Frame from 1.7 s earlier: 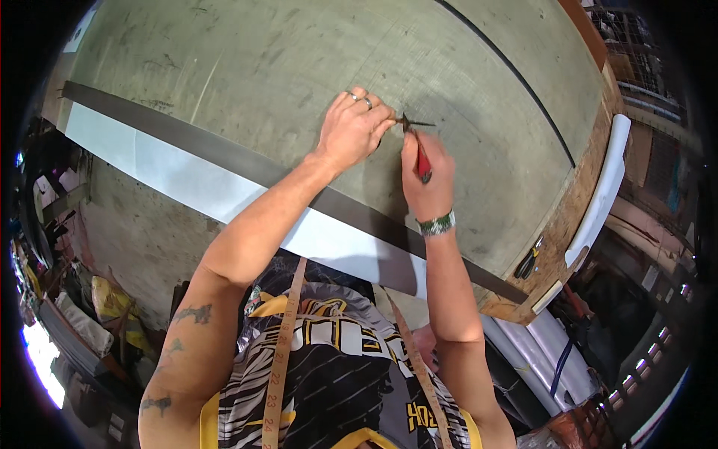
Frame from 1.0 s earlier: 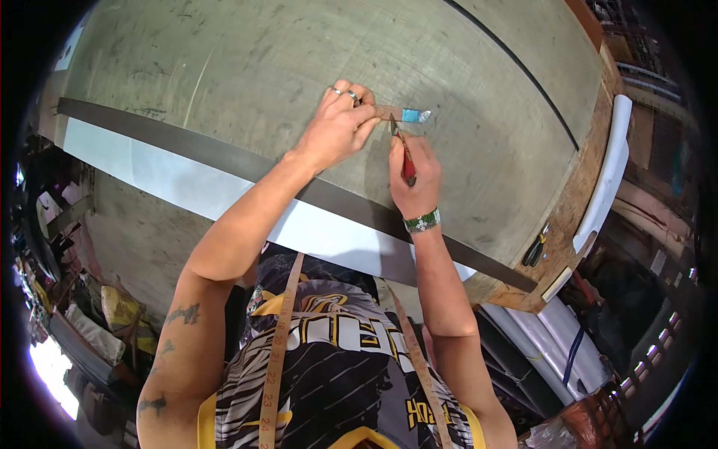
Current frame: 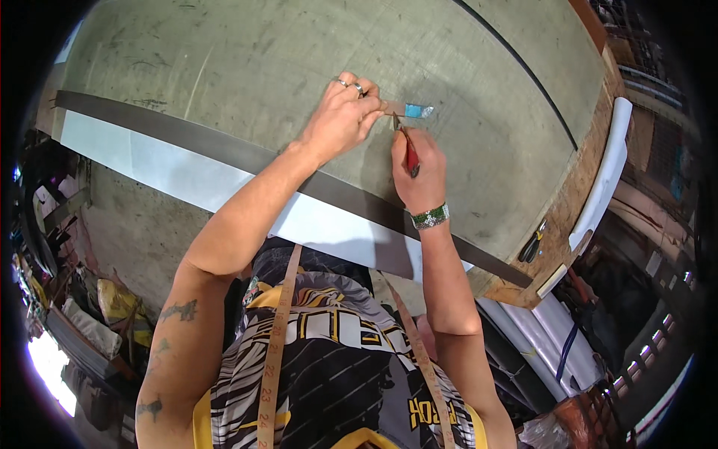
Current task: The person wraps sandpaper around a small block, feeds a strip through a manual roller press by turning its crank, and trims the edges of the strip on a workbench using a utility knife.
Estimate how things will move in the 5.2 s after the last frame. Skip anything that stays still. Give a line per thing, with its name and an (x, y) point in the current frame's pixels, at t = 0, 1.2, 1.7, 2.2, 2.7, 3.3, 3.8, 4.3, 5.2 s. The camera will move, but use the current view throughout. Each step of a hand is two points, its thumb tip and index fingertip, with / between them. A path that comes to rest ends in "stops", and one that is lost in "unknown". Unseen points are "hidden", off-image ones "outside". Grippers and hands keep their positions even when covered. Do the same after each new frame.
blue knife with brown-wrapped handle: (390, 108) (392, 109) (389, 105) (407, 117) (352, 96) (340, 104) (321, 126) (329, 122) (321, 104)
knife with red-wrapped handle: (408, 149) (408, 148) (461, 164) (476, 178) stops
left hand: (378, 113)/(383, 104) (380, 113)/(377, 104) (378, 111)/(372, 105) (375, 137)/(390, 114) (324, 120)/(343, 100) (320, 114)/(339, 124) (321, 129)/(318, 146) (326, 118)/(325, 136) (314, 97)/(331, 120)
right hand: (400, 137)/(404, 135) (400, 136)/(405, 124) (454, 152)/(439, 148) (414, 125)/(402, 126) (366, 102)/(357, 106) (349, 115)/(353, 111) (342, 143)/(342, 143) (343, 122)/(350, 120) (391, 100)/(393, 103)

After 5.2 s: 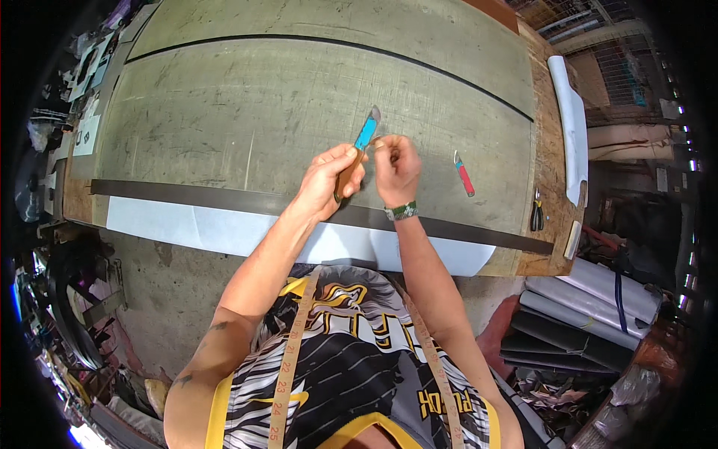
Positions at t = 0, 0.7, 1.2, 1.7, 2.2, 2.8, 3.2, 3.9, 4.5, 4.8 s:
blue knife with brown-wrapped handle: (358, 153) (360, 131) (350, 142) (376, 166) (366, 172) (365, 158) (362, 162) (350, 157) (370, 188) (391, 287)
small brown wrapping scrap: (379, 147) (396, 184) (406, 208) hidden hidden hidden hidden hidden hidden hidden
left hand: (353, 149)/(366, 160) (354, 131)/(369, 120) (340, 143)/(361, 133) (364, 156)/(381, 165) (352, 154)/(378, 162) (363, 138)/(360, 170) (373, 166)/(365, 179) (352, 147)/(353, 176) (366, 175)/(362, 177) (386, 276)/(381, 273)
right hand: (392, 143)/(394, 145) (372, 157)/(368, 159) (415, 195)/(415, 192) (377, 189)/(375, 198) (380, 190)/(372, 204) (376, 182)/(372, 194) (381, 182)/(370, 192) (365, 182)/(356, 193) (398, 305)/(400, 296) (375, 377)/(377, 375)

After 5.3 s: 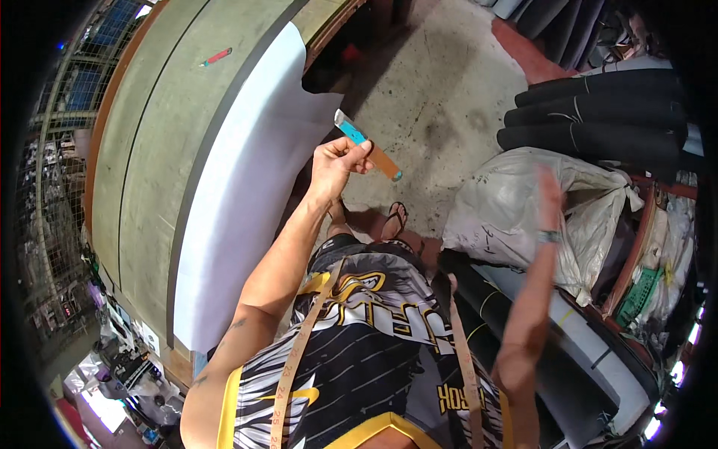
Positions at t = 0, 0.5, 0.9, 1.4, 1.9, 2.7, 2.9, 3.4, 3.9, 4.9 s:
blue knife with brown-wrapped handle: (369, 147) (271, 138) (222, 111) (261, 23) (253, 21) stops
knife with red-wrapped handle: (218, 56) (218, 56) (218, 56) (218, 56) (229, 60) (163, 330) (159, 352) (123, 329) (120, 329) hidden
left hand: (371, 145)/(367, 157) (274, 133)/(277, 144) (208, 123)/(222, 129) (245, 81)/(247, 87) (216, 166)/(222, 166) (182, 318)/(187, 314) (175, 342)/(181, 341) (137, 343)/(142, 337) (140, 318)/(144, 316) (133, 328)/(134, 327)
right hand: (543, 191)/(543, 179) (281, 134)/(286, 145) (234, 102)/(238, 109) (268, 29)/(271, 18) (248, 62)/(246, 59) (173, 314)/(175, 312) (168, 340)/(169, 338) (134, 316)/(135, 314) (128, 318)/(129, 317) (136, 321)/(138, 318)

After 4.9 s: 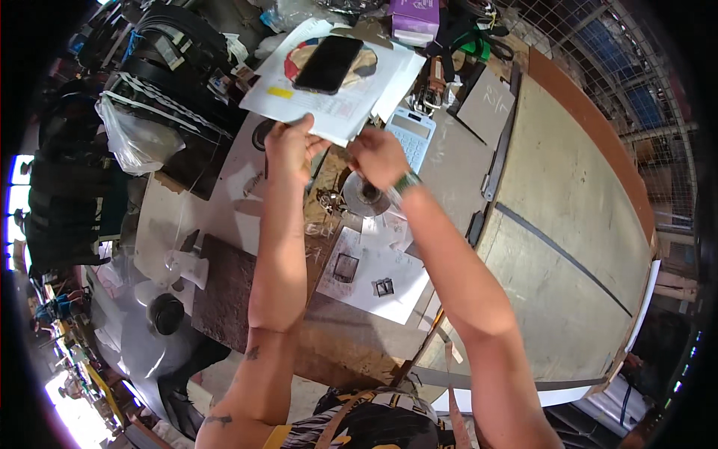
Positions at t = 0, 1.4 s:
left hand: (314, 112)/(311, 110) (502, 435)/(509, 424)
right hand: (354, 148)/(357, 146) outside

